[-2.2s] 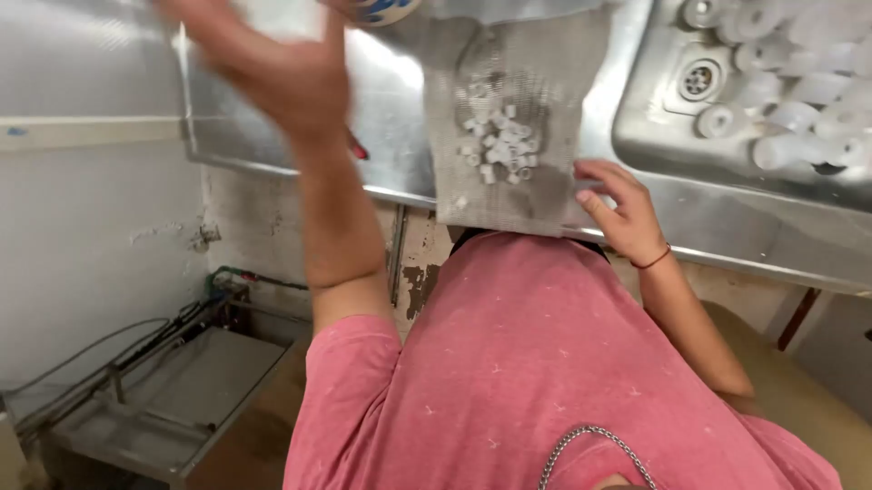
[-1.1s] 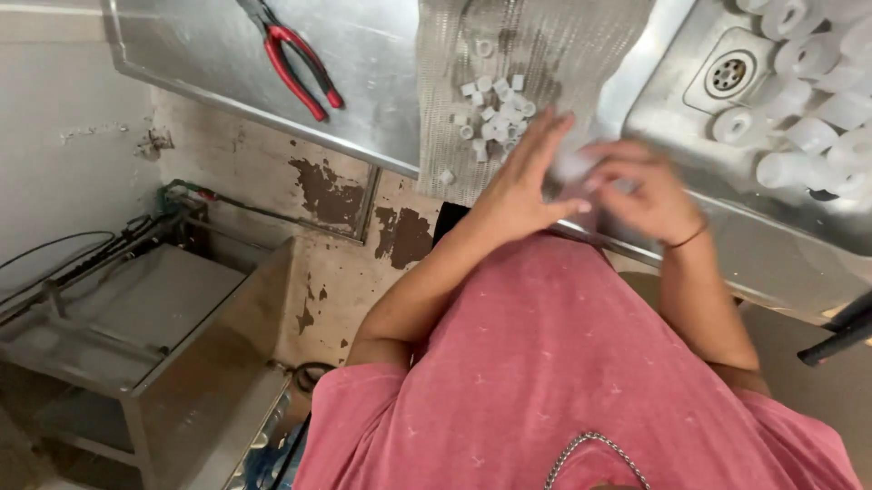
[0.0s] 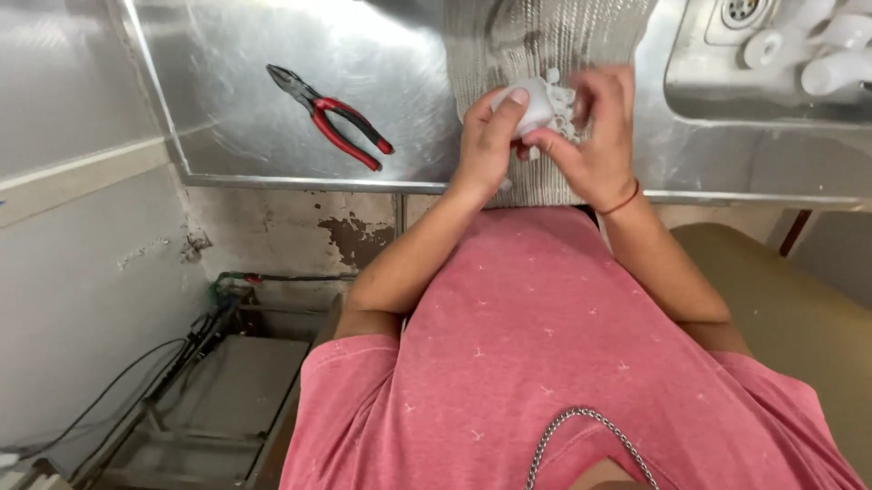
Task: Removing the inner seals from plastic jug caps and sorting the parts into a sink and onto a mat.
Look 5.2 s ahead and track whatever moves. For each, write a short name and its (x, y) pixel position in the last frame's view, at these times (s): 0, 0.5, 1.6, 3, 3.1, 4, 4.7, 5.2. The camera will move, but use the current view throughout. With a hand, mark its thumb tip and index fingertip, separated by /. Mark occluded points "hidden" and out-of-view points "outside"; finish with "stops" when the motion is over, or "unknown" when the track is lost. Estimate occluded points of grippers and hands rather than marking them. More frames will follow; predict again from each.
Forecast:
left hand: (521, 96)/(536, 110) (544, 106)/(541, 90) (703, 184)/(702, 155) (509, 87)/(513, 111) (516, 90)/(523, 115) unknown
right hand: (527, 139)/(569, 79) (540, 118)/(549, 79) outside (500, 132)/(532, 113) (506, 140)/(541, 93) (644, 110)/(647, 86) outside/(739, 4) (646, 96)/(626, 118)

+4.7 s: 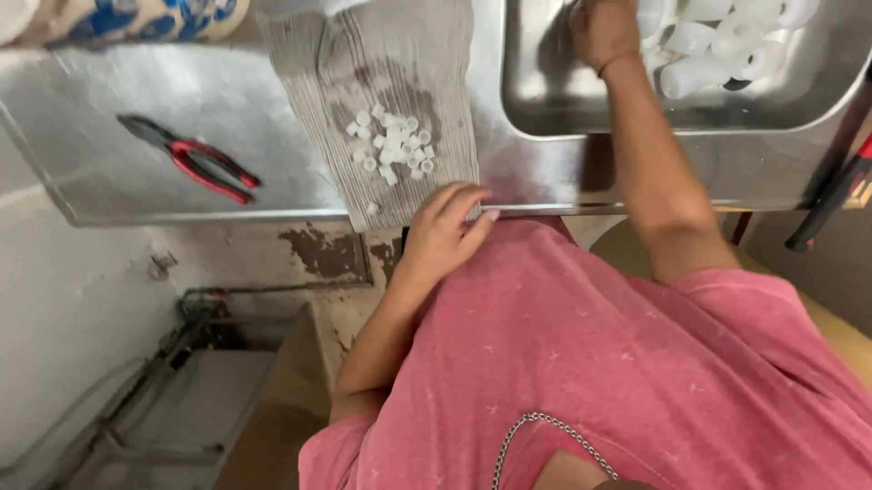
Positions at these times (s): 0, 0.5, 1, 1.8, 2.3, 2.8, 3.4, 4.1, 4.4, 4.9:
white plastic jug cap: hidden (417, 180) (297, 198) (302, 145) (334, 150) (39, 35) hidden hidden hidden hidden
white plastic jug cap: hidden hidden hidden hidden hidden hidden hidden (409, 175) (335, 195) (314, 153)
small white inner seal: hidden hidden (367, 113) (307, 167) hidden hidden hidden hidden hidden hidden
small white inner seal: hidden hidden hidden hidden hidden hidden hidden hidden (384, 107) (323, 171)
left hand: (492, 212)/(487, 196) (447, 184)/(407, 148) (294, 196)/(284, 181) (296, 127)/(321, 148) (340, 131)/(368, 148) (114, 21)/outside (458, 200)/(446, 175) (442, 178)/(390, 156) (348, 197)/(301, 168) (295, 139)/(326, 154)
right hand: (577, 27)/(576, 31) (438, 144)/(438, 160) (374, 125)/(370, 117) (304, 164)/(311, 160) (324, 163)/(312, 142) (407, 138)/(407, 107) (610, 40)/(623, 21) (418, 94)/(430, 110) (398, 101)/(409, 99) (318, 169)/(330, 149)

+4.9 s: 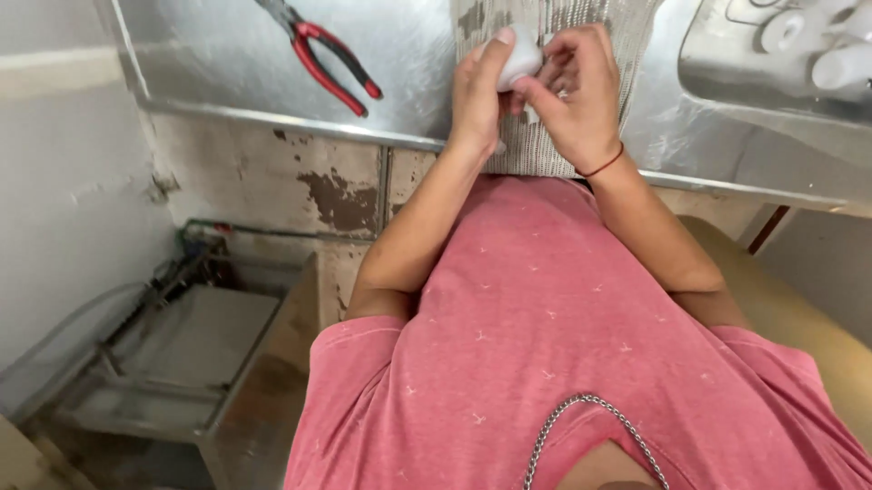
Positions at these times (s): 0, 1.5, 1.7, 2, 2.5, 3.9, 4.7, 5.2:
white plastic jug cap: hidden hidden hidden (645, 127) (502, 123) hidden hidden hidden
white plastic jug cap: hidden hidden hidden outside outside outside (809, 12) (566, 128)
left hand: (504, 33)/(518, 63) (685, 170)/(682, 147) (705, 157)/(702, 133) (683, 138)/(629, 73) (496, 114)/(479, 100) outside (724, 151)/(723, 107) (572, 111)/(546, 107)
right hand: (514, 77)/(540, 54) outside outside (667, 111)/(666, 122) (545, 23)/(557, 25) (604, 116)/(608, 86) (793, 21)/(775, 29) (554, 38)/(556, 17)

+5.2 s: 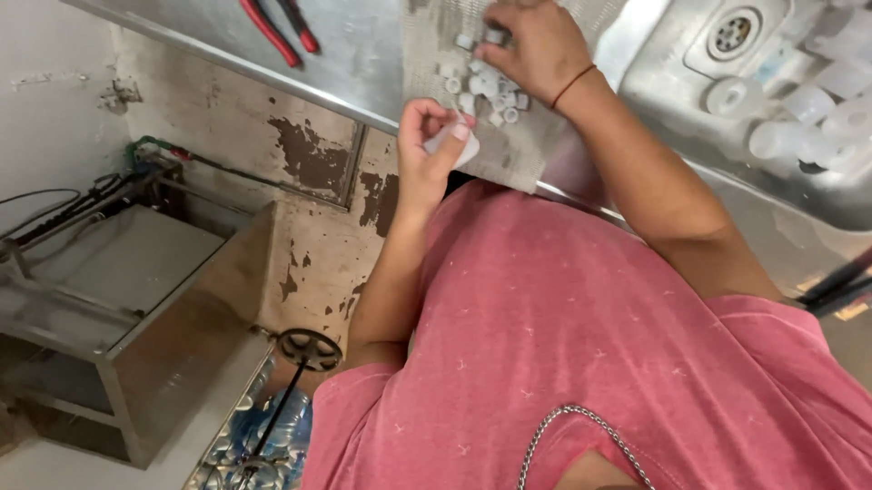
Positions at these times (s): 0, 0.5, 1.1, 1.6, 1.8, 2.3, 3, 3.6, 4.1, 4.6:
white plastic jug cap: (454, 143) (418, 53) (409, 61) (420, 71) (429, 75) (396, 17) hidden hidden hidden hidden
white plastic jug cap: hidden hidden hidden hidden hidden hidden hidden hidden (761, 15) (363, 77)
small white inner seal: (493, 37) (436, 85) (403, 80) (421, 90) hidden hidden hidden hidden hidden hidden
left hand: (466, 127)/(449, 118) (405, 15)/(431, 16) (424, 26)/(428, 62) (431, 35)/(442, 74) (432, 45)/(451, 79) (437, 55)/outside (553, 183)/(553, 160) (573, 170)/(573, 152) (549, 180)/(555, 163) (393, 91)/(379, 52)
right hand: (486, 51)/(492, 31) (434, 86)/(449, 74) (404, 79)/(426, 45) (406, 97)/(428, 30) (412, 87)/(427, 39) (480, 108)/(491, 78) (710, 97)/(709, 89) (785, 47)/(787, 22) (743, 38)/(737, 46) (474, 64)/(458, 48)

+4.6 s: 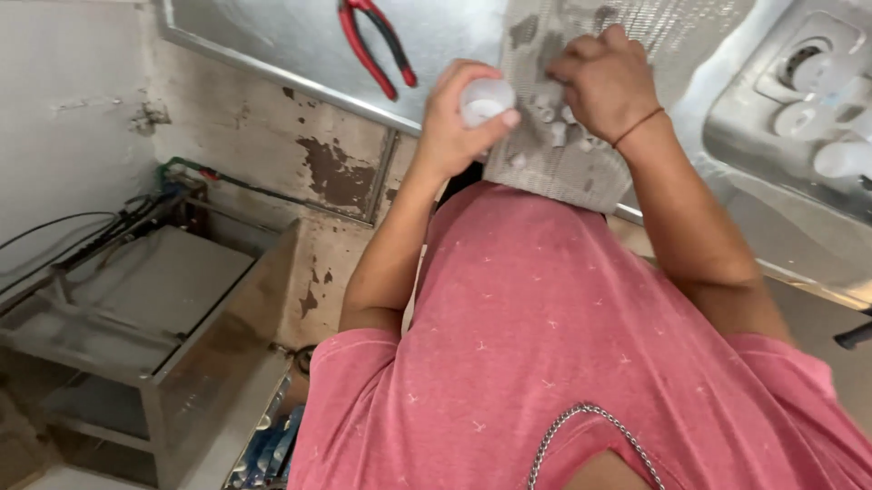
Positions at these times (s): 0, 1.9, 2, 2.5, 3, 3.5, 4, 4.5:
white plastic jug cap: (819, 71) (819, 71) (819, 71) (814, 77) (628, 188) (522, 125) (543, 95) (539, 88)
small white inner seal: hidden hidden hidden hidden hidden (580, 112) (539, 112) hidden
right hand: (568, 87)/(552, 72) (663, 169)/(657, 159) (672, 181)/(665, 174) (781, 99)/(775, 103) (668, 134)/(670, 154) (575, 109)/(577, 100) (533, 112)/(557, 48) (546, 105)/(544, 55)

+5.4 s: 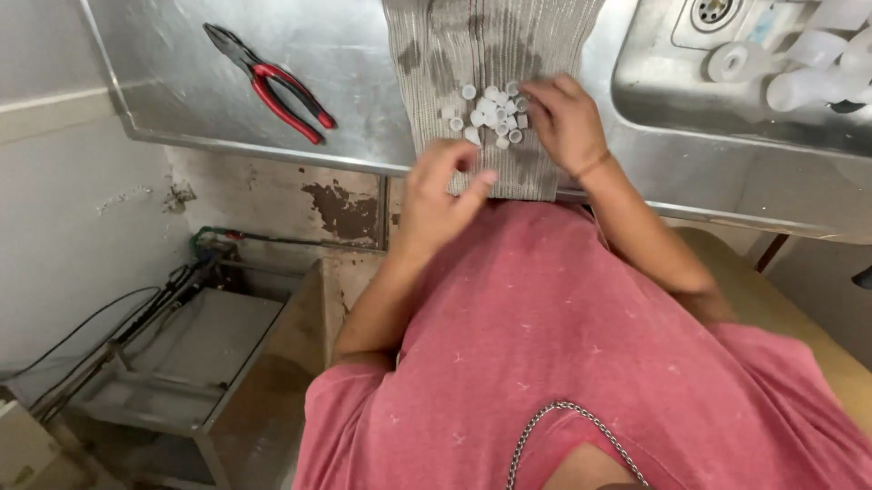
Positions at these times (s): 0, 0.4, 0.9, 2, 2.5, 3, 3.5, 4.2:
white plastic jug cap: (733, 63) (733, 63) (733, 63) (573, 115) (462, 117) (429, 132) (411, 182) (469, 340)
small white inner seal: (512, 88) (594, 81) (738, 119) (589, 137) hidden hidden hidden hidden
left hand: (489, 170)/(477, 156) (605, 165)/(595, 152) (680, 71)/(691, 56) (574, 100)/(571, 123) (464, 104)/(477, 126) (406, 138)/(445, 139) (383, 214)/(418, 211) (461, 384)/(482, 358)
right hand: (525, 108)/(515, 86) (596, 89)/(592, 68) (723, 137)/(729, 121) (589, 141)/(586, 85) (473, 132)/(456, 100) (453, 148)/(458, 137) (439, 191)/(437, 190) (484, 355)/(484, 346)

